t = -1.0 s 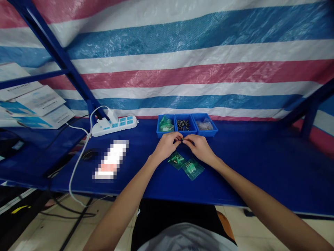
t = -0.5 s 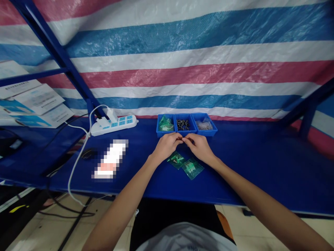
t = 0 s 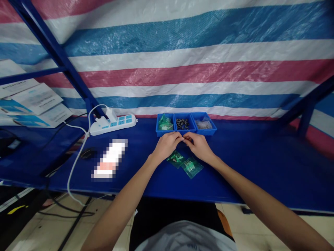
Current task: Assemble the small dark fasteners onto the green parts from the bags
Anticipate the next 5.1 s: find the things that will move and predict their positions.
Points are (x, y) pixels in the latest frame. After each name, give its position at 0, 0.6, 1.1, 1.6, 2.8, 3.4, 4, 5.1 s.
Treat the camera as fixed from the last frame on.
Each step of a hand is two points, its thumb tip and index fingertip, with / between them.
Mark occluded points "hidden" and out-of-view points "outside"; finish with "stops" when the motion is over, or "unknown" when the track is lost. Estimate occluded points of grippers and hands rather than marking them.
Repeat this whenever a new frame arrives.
small green bag of parts: (176, 160) (176, 160) (176, 160) (176, 160) (176, 160) (176, 160) (176, 160) (179, 153)
left hand: (183, 138)/(182, 141) (181, 139)/(182, 139) (183, 139)/(182, 141) (182, 138)/(182, 136) (182, 136)/(181, 139) (182, 139)/(182, 141) (180, 139)/(180, 140) (178, 152)/(178, 154)
right hand: (184, 139)/(183, 141) (182, 138)/(183, 141) (185, 136)/(185, 140) (184, 137)/(182, 138) (184, 138)/(182, 137) (184, 136)/(186, 135) (186, 139)/(185, 139) (183, 156)/(180, 150)

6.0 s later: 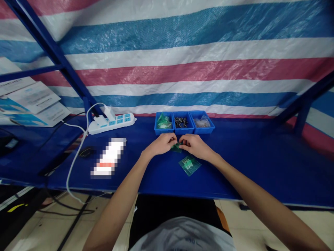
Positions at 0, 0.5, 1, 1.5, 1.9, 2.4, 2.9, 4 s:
left hand: (176, 142)/(177, 144) (182, 136)/(178, 142) (179, 139)/(181, 136) (180, 134)/(178, 139) (181, 134)/(177, 142) (180, 134)/(179, 132) (180, 135)/(181, 135) (182, 139)/(179, 141)
right hand: (180, 147)/(180, 146) (180, 141)/(183, 145) (182, 138)/(182, 141) (183, 138)/(180, 136) (182, 137)/(181, 137) (182, 135)/(181, 136) (182, 136)/(182, 141) (183, 136)/(181, 138)

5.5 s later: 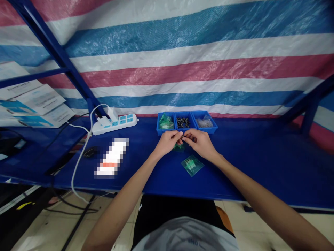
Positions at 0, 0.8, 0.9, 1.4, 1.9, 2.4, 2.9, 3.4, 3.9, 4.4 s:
small green bag of parts: (179, 147) (179, 147) (179, 147) (179, 147) (179, 147) (179, 147) (180, 147) (183, 141) (182, 136) (183, 138)
left hand: (184, 132)/(182, 143) (186, 139)/(184, 142) (186, 139)/(184, 141) (183, 135)/(183, 139) (182, 137)/(185, 133) (175, 134)/(180, 129) (178, 141)/(180, 140) (181, 137)/(181, 135) (182, 137)/(182, 129) (182, 136)/(183, 131)
right hand: (184, 138)/(184, 138) (186, 135)/(184, 138) (186, 135)/(184, 139) (183, 138)/(184, 139) (188, 131)/(191, 132) (188, 132)/(186, 132) (182, 150)/(184, 145) (184, 139)/(185, 137) (184, 136)/(183, 130) (184, 136)/(185, 132)

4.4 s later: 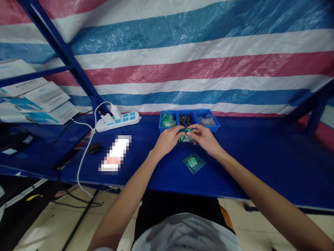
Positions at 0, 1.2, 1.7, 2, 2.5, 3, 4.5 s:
left hand: (184, 133)/(186, 128) (184, 133)/(185, 130) (183, 134)/(186, 129) (182, 133)/(185, 129) (186, 140)/(187, 131) (180, 132)/(181, 131) (180, 129)/(181, 127)
right hand: (186, 133)/(187, 130) (185, 135)/(188, 131) (186, 135)/(188, 130) (186, 134)/(187, 131) (190, 129)/(191, 127) (186, 131)/(187, 137) (186, 132)/(190, 140)

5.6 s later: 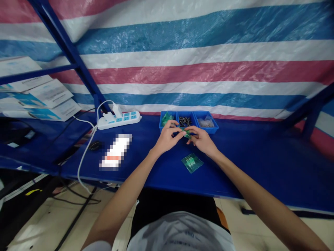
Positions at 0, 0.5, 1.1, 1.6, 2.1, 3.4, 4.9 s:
small green bag of parts: (187, 133) (187, 129) (184, 129) (168, 117) stops
small green bag of parts: (192, 162) (192, 162) (192, 162) (192, 162) (192, 162) (191, 150) (184, 137)
left hand: (185, 133)/(183, 134) (187, 141)/(188, 130) (180, 130)/(180, 129) (166, 115)/(165, 117) (166, 118)/(169, 113) (189, 145)/(188, 142) (181, 138)/(183, 137)
right hand: (188, 137)/(184, 131) (188, 131)/(192, 139) (188, 131)/(186, 128) (184, 138)/(182, 140) (184, 139)/(182, 142) (192, 149)/(194, 145) (188, 138)/(184, 138)

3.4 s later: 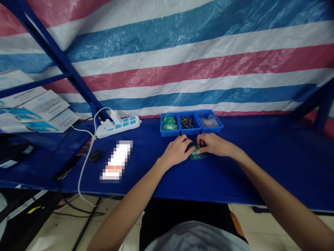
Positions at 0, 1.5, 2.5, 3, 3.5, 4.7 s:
small green bag of parts: (197, 153) (189, 140) (190, 140) (190, 135) stops
left hand: (194, 148)/(193, 144) (185, 140)/(187, 140) (185, 142)/(188, 138) (186, 138)/(187, 132) (188, 140)/(188, 140) (188, 136)/(187, 135)
right hand: (197, 151)/(200, 147) (192, 140)/(188, 140) (194, 142)/(190, 140) (190, 138)/(194, 137) (190, 140)/(194, 138) (191, 132)/(193, 138)

